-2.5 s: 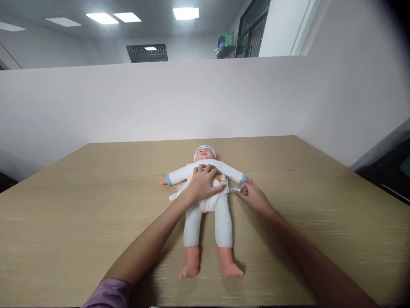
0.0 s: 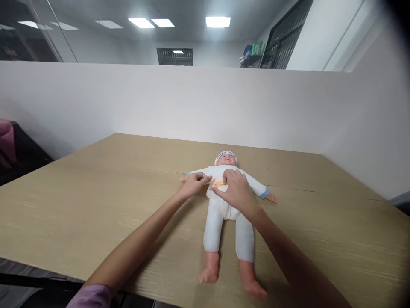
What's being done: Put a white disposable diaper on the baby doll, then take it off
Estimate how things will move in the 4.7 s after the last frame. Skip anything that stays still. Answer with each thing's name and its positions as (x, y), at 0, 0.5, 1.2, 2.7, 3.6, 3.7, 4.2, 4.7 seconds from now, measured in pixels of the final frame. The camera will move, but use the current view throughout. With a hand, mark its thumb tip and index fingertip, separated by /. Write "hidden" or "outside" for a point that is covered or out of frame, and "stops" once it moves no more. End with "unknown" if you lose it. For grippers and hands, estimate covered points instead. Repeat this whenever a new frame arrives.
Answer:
left hand: (214, 175)/(205, 185) (221, 179)/(221, 177) (208, 181)/(207, 174) (223, 214)/(220, 216) (222, 210)/(210, 199) (222, 211)/(214, 201) (221, 205)/(222, 206) (224, 208)/(225, 207)
right hand: (213, 186)/(222, 183) (221, 180)/(224, 187) (227, 179)/(233, 180) (233, 226)/(231, 217) (238, 216)/(243, 212) (239, 216)/(241, 214) (238, 216)/(238, 217) (235, 214)/(239, 221)

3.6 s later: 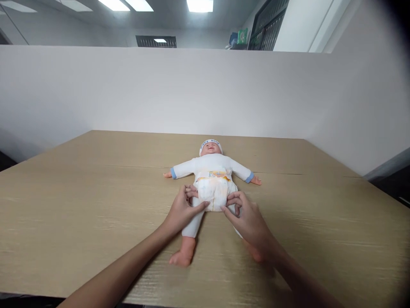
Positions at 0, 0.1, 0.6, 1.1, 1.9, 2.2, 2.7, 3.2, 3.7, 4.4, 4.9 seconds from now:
left hand: (207, 202)/(195, 192) (207, 203)/(199, 193) (204, 197)/(207, 197) (208, 199)/(210, 198) (210, 202)/(210, 203) (211, 202)/(211, 201) (212, 205)/(210, 202) (209, 200)/(210, 199) (206, 196)/(205, 198) (204, 195)/(197, 195) (188, 178)/(183, 168)
right hand: (224, 206)/(229, 201) (225, 206)/(227, 204) (224, 205)/(225, 206) (221, 204)/(225, 211) (221, 204)/(219, 201) (222, 203)/(219, 202) (220, 206)/(220, 205) (220, 204)/(219, 204) (224, 202)/(230, 210) (241, 190)/(241, 184) (238, 180)/(240, 171)

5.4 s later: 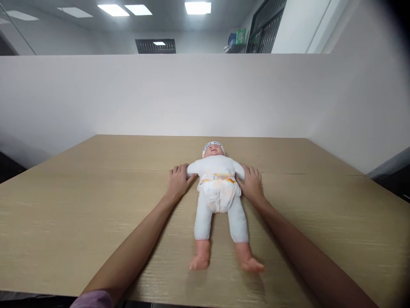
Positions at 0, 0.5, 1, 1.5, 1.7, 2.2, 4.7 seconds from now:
baby doll in white outfit: (218, 181) (225, 202) hidden outside outside hidden outside
white disposable diaper: (219, 192) (228, 218) hidden outside outside outside outside
left hand: (195, 174)/(189, 167) (198, 190)/(190, 185) outside outside outside unknown
right hand: (237, 174)/(241, 165) (245, 189)/(243, 183) outside outside outside outside (259, 288)/(253, 291)

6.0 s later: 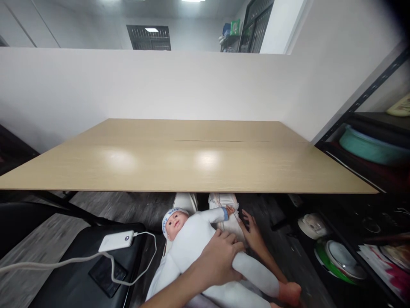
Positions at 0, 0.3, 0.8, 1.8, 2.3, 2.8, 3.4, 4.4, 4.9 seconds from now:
baby doll in white outfit: (208, 255) (208, 257) (206, 260) (220, 194) (215, 173) (210, 145) (211, 138) (209, 133) (209, 133)
white disposable diaper: (228, 222) (226, 207) (226, 207) (226, 207) (226, 207) (226, 207) (226, 207) (226, 207) (226, 218)
left hand: (247, 283)/(244, 254) (246, 285)/(247, 257) (190, 284)/(196, 272) (196, 177)/(192, 166) (188, 161)/(187, 156) (190, 138)/(186, 132) (188, 137)/(185, 133) (214, 212)/(213, 218) (226, 208)/(225, 214)
right hand: (239, 219)/(241, 210) (223, 223)/(219, 204) (203, 220)/(198, 211) (242, 178)/(243, 174) (239, 164)/(237, 161) (229, 141)/(228, 138) (228, 136)/(228, 131) (252, 198)/(255, 194) (233, 211)/(232, 215)

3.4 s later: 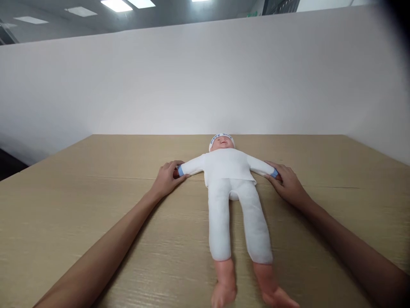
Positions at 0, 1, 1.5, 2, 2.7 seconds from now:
right hand: (266, 176)/(264, 164) outside outside unknown

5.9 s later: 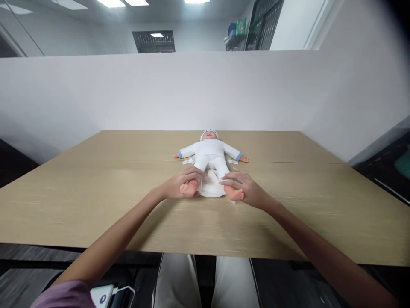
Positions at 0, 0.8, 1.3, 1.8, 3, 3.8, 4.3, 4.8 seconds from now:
white disposable diaper: (211, 181) (211, 181) (212, 167) (211, 158) (212, 170) (210, 167) (206, 170) (205, 169)
left hand: (200, 193)/(207, 182) (201, 199)/(202, 186) (201, 160)/(204, 159) (207, 144)/(205, 145) (228, 166)/(224, 158) (195, 161)/(198, 156) (188, 166)/(184, 170) (189, 157)/(189, 162)
right hand: (234, 189)/(221, 183) (225, 197)/(219, 181) (226, 164)/(222, 163) (218, 149)/(217, 152) (237, 165)/(242, 173) (221, 169)/(217, 157) (197, 162)/(201, 161) (198, 162)/(198, 159)

